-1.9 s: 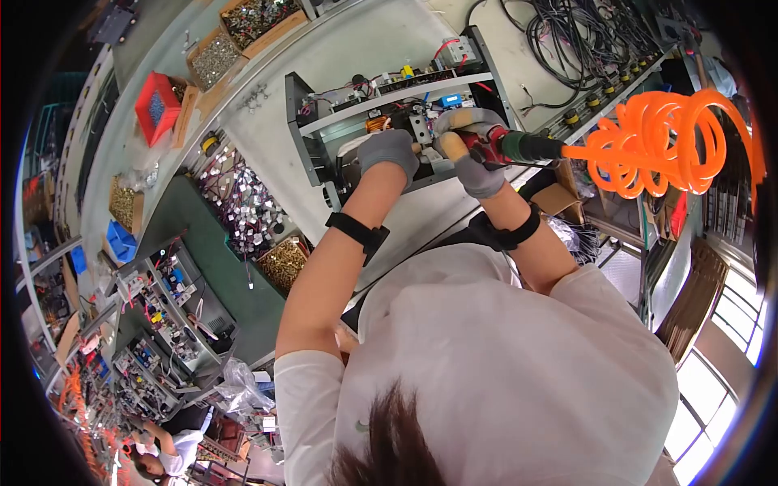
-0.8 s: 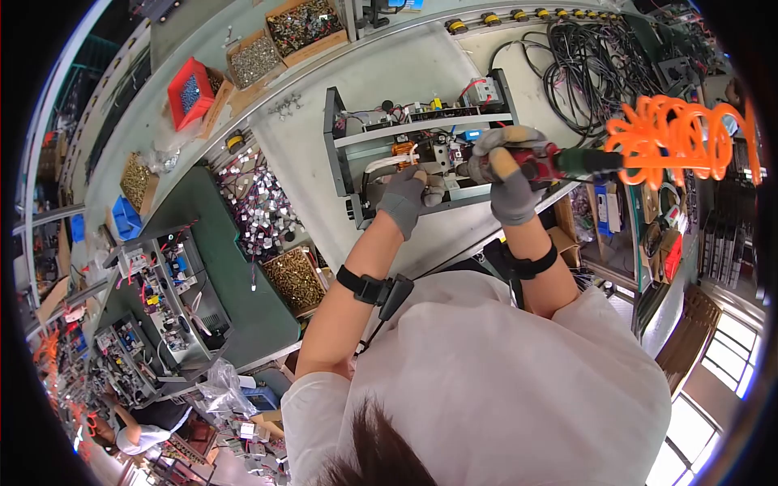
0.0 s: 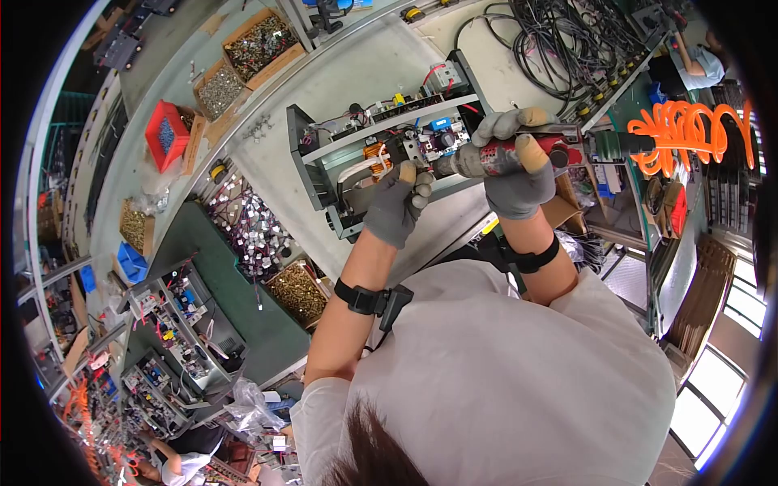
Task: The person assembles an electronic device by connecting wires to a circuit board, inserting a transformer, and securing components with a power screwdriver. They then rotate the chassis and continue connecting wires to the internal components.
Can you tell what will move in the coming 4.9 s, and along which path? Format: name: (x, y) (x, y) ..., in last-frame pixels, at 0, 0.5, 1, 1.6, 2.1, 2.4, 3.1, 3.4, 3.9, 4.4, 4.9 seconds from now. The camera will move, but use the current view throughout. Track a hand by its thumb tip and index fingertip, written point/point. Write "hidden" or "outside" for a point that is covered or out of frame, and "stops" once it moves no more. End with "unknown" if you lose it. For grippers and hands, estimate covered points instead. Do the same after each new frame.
red pneumatic screwdriver: (517, 156) (529, 133) (515, 116) (505, 128) (489, 119) (479, 117) (492, 125) (549, 133) (572, 154) (587, 140) (572, 114)
left hand: (401, 160)/(417, 166) (412, 131)/(407, 134) (417, 139)/(417, 144) (411, 144)/(425, 126) (409, 141)/(418, 128) (415, 140)/(407, 139) (413, 151)/(416, 148) (435, 178)/(444, 171) (441, 155)/(451, 166) (454, 127)/(463, 134) (464, 119)/(465, 117)
right hand: (528, 145)/(522, 118) (535, 112)/(532, 96) (501, 103)/(501, 86) (470, 121)/(480, 103) (450, 120)/(458, 103) (437, 122)/(445, 107) (450, 123)/(461, 99) (544, 115)/(550, 96) (575, 143)/(577, 120) (597, 128)/(596, 110) (567, 96)/(569, 87)

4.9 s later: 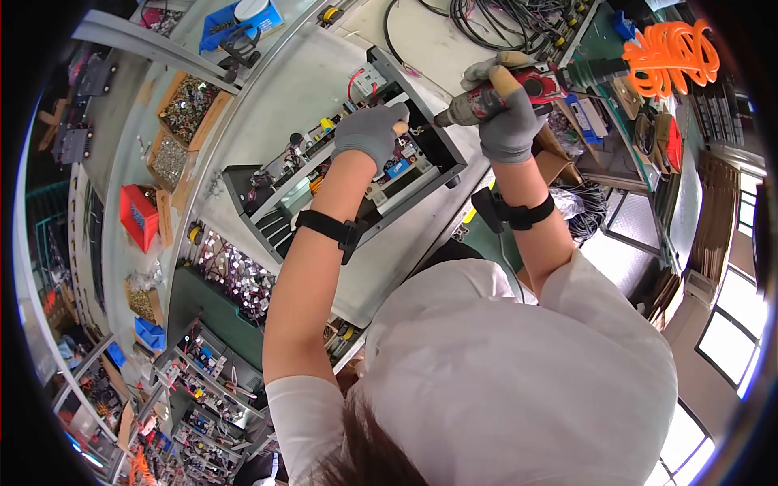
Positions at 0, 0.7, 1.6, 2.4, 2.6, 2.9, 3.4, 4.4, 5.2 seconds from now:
red pneumatic screwdriver: (513, 95) (483, 110) (447, 109) (449, 87) (410, 77) (384, 54) (407, 76) (523, 208) (361, 261)
gray metal electronics chassis: (344, 164) (344, 164) (344, 164) (344, 164) (347, 169) (340, 171) (289, 174) (432, 34) (473, 8)
white work pallet: (334, 188) (334, 188) (334, 188) (334, 188) (334, 188) (334, 188) (334, 188) (424, 109) (436, 87)
dark green work pallet: (225, 343) (225, 343) (225, 343) (225, 343) (225, 343) (225, 343) (225, 343) (225, 343) (234, 367)
left hand: (398, 125)/(399, 121) (384, 126)/(399, 117) (393, 115)/(398, 99) (296, 287)/(286, 285) (263, 241)/(257, 230) (264, 220)/(257, 227) (244, 272)/(233, 271) (416, 167)/(402, 134) (300, 355)/(285, 350)
right hand: (500, 74)/(501, 61) (450, 102)/(459, 87) (396, 121)/(408, 100) (430, 112)/(438, 97) (407, 104)/(420, 84) (383, 79)/(397, 64) (401, 98)/(407, 65) (499, 204)/(509, 191) (349, 277)/(345, 256)

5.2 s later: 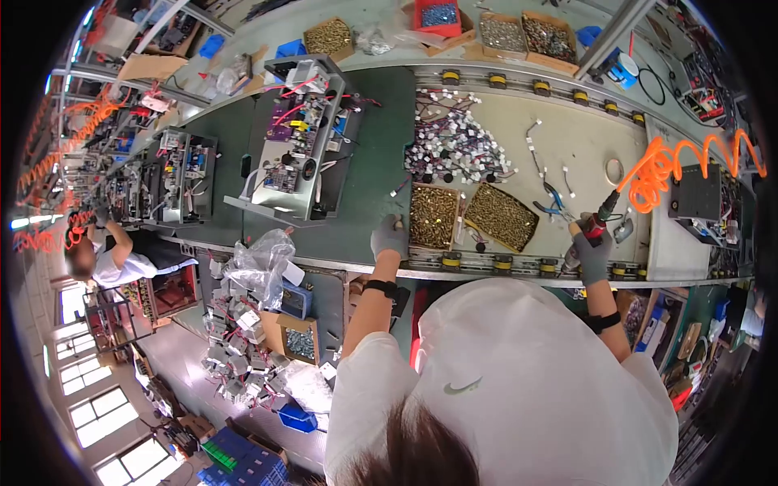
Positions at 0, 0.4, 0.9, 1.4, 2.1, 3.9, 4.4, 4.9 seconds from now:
red pneumatic screwdriver: (592, 228) (570, 226) (563, 230) (613, 288) (592, 304) hidden hidden (586, 300)
gray metal electronics chassis: (301, 143) (304, 141) (401, 136) (531, 146) (523, 141) (538, 159) (537, 214) (532, 204)
dark green work pallet: (331, 164) (330, 166) (395, 168) (489, 174) (495, 171) stops
left hand: (402, 229)/(393, 211) (375, 242)/(334, 222) (455, 259)/(438, 245) (467, 256)/(472, 243) (476, 241)/(481, 232) (453, 162)/(454, 176) (426, 243)/(432, 209) (427, 206)/(434, 196)
right hand: (573, 227)/(583, 216) (555, 230)/(564, 221) (549, 235)/(559, 223) (598, 281)/(607, 283) (578, 299)/(586, 297) (610, 122)/(583, 124) (599, 264)/(587, 264) (624, 201)/(628, 174)

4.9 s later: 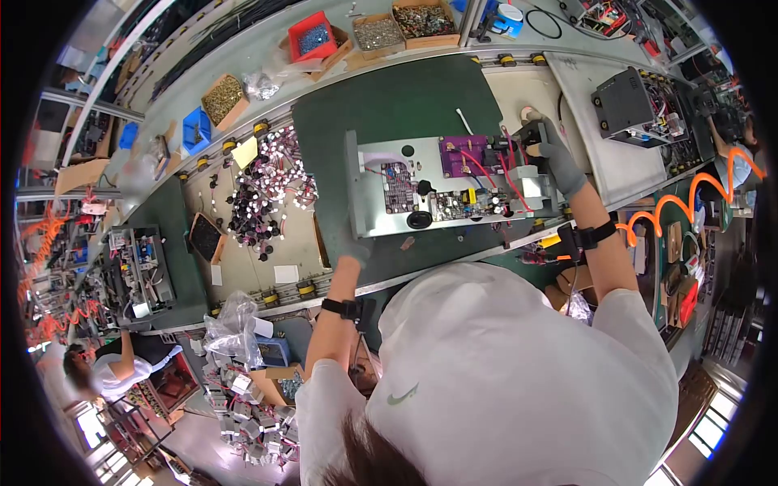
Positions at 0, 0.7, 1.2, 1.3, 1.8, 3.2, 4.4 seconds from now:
gray metal electronics chassis: (447, 182) (457, 148) (458, 145) (458, 146) (457, 149) (458, 150) (451, 153)
left hand: (357, 222)/(360, 210) (386, 162)/(367, 151) (418, 122)/(403, 115) (409, 120)/(403, 116) (400, 123)/(387, 118) (402, 109)/(391, 121) (290, 231)/(278, 233)
right hand: (533, 143)/(529, 115) (554, 133)/(544, 145) (446, 107)/(433, 99) (442, 111)/(426, 100) (417, 102)/(409, 97) (405, 104)/(422, 107) (539, 160)/(541, 147)

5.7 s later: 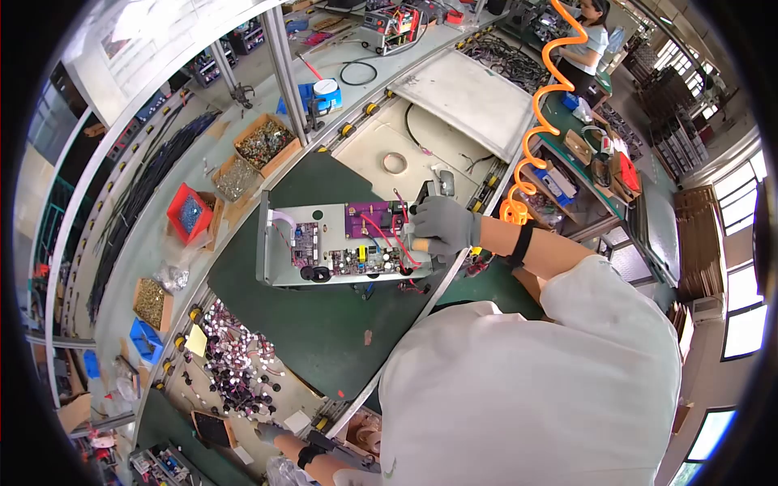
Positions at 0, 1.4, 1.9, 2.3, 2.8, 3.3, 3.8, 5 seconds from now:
gray metal electronics chassis: (343, 243) (355, 258) (354, 262) (354, 262) (354, 262) (354, 262) (354, 263) (423, 186)
dark green work pallet: (326, 273) (326, 273) (326, 273) (326, 273) (326, 273) (326, 273) (329, 279) (359, 229)
left hand: (254, 421)/(252, 419) (327, 335)/(305, 326) (336, 349)/(326, 338) (337, 354)/(328, 342) (336, 353)/(329, 342) (333, 356)/(326, 349) (323, 374)/(310, 380) (254, 346)/(251, 345)
right hand: (419, 244)/(430, 236) (306, 236)/(292, 238) (298, 238)/(292, 239) (302, 236)/(295, 239) (303, 237)/(298, 236) (320, 254)/(304, 249) (415, 294)/(426, 286) (481, 171)/(484, 175)

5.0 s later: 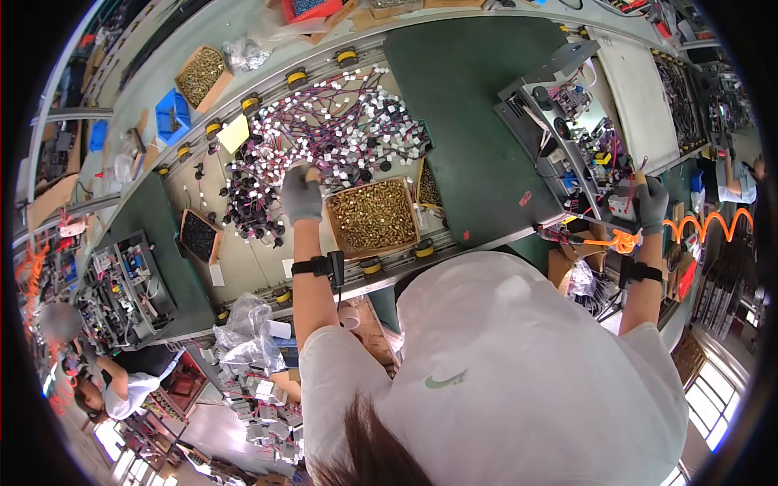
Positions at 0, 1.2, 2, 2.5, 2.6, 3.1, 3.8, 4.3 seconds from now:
gray metal electronics chassis: (574, 136) (577, 142) (575, 142) (580, 137) (578, 134) (579, 134) (553, 139) (493, 153)
wire harness with white connectors: hidden hidden hidden hidden hidden (279, 180) (416, 178) (475, 186)
left hand: (310, 173)/(306, 168) (389, 148)/(380, 143) (329, 107)/(321, 101) (332, 104)/(322, 113) (329, 101)/(317, 113) (269, 169)/(283, 176) (422, 187)/(424, 178) (488, 210)/(489, 200)
right hand: (641, 183)/(639, 187) (642, 180)/(641, 189) (642, 182)/(642, 191) (640, 180)/(641, 190) (640, 179)/(641, 191) (634, 225)/(639, 219) (600, 259)/(601, 249) (536, 284)/(533, 267)

